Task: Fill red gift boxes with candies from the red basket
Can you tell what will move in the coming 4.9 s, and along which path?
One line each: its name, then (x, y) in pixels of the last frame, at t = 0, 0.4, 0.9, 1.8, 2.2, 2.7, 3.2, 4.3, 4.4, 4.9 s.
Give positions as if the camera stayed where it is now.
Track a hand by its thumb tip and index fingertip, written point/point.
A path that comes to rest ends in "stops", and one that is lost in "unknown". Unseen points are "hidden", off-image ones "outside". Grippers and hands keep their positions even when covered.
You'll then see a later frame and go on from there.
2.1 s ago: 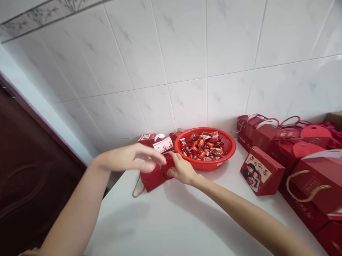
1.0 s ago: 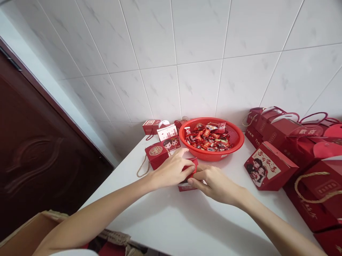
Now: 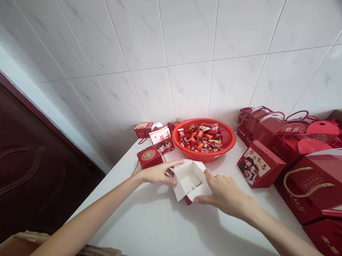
small red gift box with ribbon: (190, 182) (199, 178) stops
handful of red wrapped candies: hidden hidden hidden (204, 132) (205, 131) (207, 131) (210, 130) (217, 127) (217, 127) (219, 129)
left hand: (178, 185)/(187, 161) (183, 165)/(188, 157) (201, 157)/(202, 147) (207, 138)/(207, 128) (208, 137)/(206, 126) (210, 138)/(207, 129) (207, 137)/(208, 131) (207, 152)/(211, 149) (207, 154)/(210, 151) (208, 155)/(208, 151)
right hand: (196, 197)/(204, 181) (211, 147)/(220, 154) (206, 127)/(209, 131) (204, 132)/(204, 132) (206, 131)/(211, 131) (207, 134)/(209, 129) (207, 132)/(210, 127) (217, 124)/(218, 124) stops

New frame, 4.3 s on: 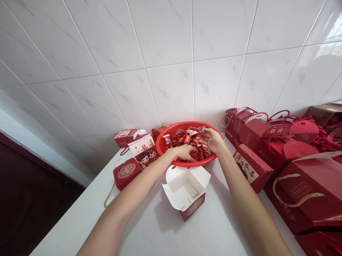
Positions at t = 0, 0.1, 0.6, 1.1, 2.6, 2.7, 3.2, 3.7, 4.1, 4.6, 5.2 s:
left hand: (195, 162)/(199, 157) (195, 163)/(198, 158) (196, 164)/(195, 160) (197, 164)/(196, 162) (191, 146)/(186, 145) (193, 150)/(192, 149) (194, 153)/(194, 153) (197, 135)/(196, 135) (190, 145)/(197, 142) (191, 146)/(193, 148) (183, 145)/(190, 145)
right hand: (203, 130)/(203, 130) (203, 129)/(204, 130) (203, 129)/(204, 130) (202, 129)/(203, 130) (200, 131)/(206, 131) (200, 130)/(206, 132) (202, 129)/(204, 128) (198, 132)/(201, 131) (206, 127)/(211, 128) (206, 125)/(208, 127) (206, 127)/(207, 127)

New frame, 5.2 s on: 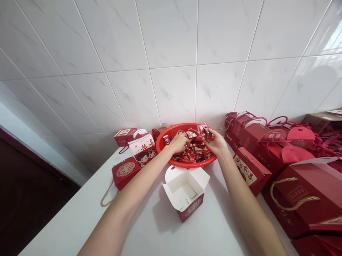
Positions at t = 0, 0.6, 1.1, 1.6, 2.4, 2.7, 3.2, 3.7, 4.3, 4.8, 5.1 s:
small red gift box with ribbon: (186, 193) (186, 193) (186, 193) (187, 198) (186, 199) (187, 201) (178, 206) (185, 206) (191, 205) (198, 204) (204, 204)
handful of red wrapped candies: (206, 132) (205, 132) (190, 152) (182, 188) (180, 200) (180, 200) hidden hidden hidden hidden hidden
left hand: (183, 146)/(190, 146) (193, 139)/(189, 146) (181, 171)/(179, 171) (168, 188)/(171, 179) (167, 193)/(171, 180) (170, 200)/(171, 185) (173, 196)/(177, 177) (187, 184)/(184, 179) (189, 201)/(186, 196) (202, 201)/(196, 192) (208, 201)/(201, 198)
right hand: (206, 129)/(208, 129) (205, 126)/(206, 128) (191, 150)/(192, 150) (186, 183)/(189, 185) (185, 175)/(182, 180) (197, 176)/(204, 175) (182, 208)/(175, 191) (179, 220)/(179, 193) (186, 201)/(194, 177) (189, 211)/(206, 183) (198, 214)/(204, 189)

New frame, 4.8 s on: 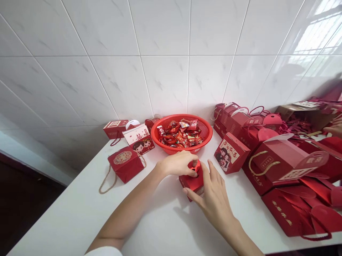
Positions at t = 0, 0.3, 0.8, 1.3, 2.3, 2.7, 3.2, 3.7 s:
small red gift box with ribbon: (192, 181) (197, 181) (225, 181) (304, 123) hidden hidden hidden hidden
red gift box with gold emblem and rope handles: (126, 164) (126, 164) (126, 164) (126, 164) (126, 164) (126, 164) (130, 166) (176, 179)
left hand: (196, 175)/(191, 169) (202, 175)/(195, 173) (196, 172)/(206, 160) (184, 156)/(187, 147) (181, 145)/(184, 140) (140, 145)/(134, 145) (131, 153)/(127, 157) (164, 178)/(169, 187)
right hand: (186, 185)/(199, 162) (193, 187)/(198, 167) (226, 193)/(227, 162) (303, 120)/(314, 110) (239, 207)/(238, 202) (194, 192)/(192, 195) (189, 191)/(185, 196) (188, 173)/(178, 164)

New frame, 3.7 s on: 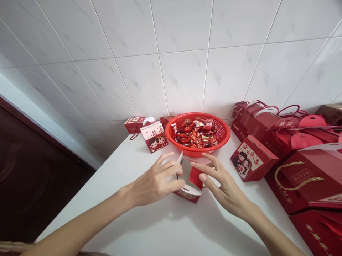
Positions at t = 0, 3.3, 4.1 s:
red gift box with gold emblem and rope handles: (189, 182) (193, 174) (193, 174)
left hand: (176, 178)/(180, 187) (188, 137)/(195, 135) (195, 139)/(195, 137)
right hand: (201, 175)/(191, 165) (260, 130)/(246, 150) (204, 119)/(206, 126)

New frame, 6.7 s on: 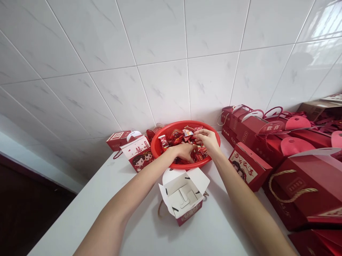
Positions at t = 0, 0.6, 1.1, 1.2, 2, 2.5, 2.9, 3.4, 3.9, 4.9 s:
handful of red wrapped candies: (198, 134) (198, 135) (193, 135) (193, 135) (197, 138) (199, 136) (194, 136) (193, 135) (198, 138) (192, 137)
left hand: (192, 163)/(197, 154) (187, 164)/(199, 157) (189, 140)/(190, 144) (191, 139)/(190, 143) (192, 150)/(196, 152) (193, 156)/(196, 153) (193, 141)/(192, 141) (192, 138)/(192, 140) (191, 164)/(198, 158) (195, 145)/(190, 136)

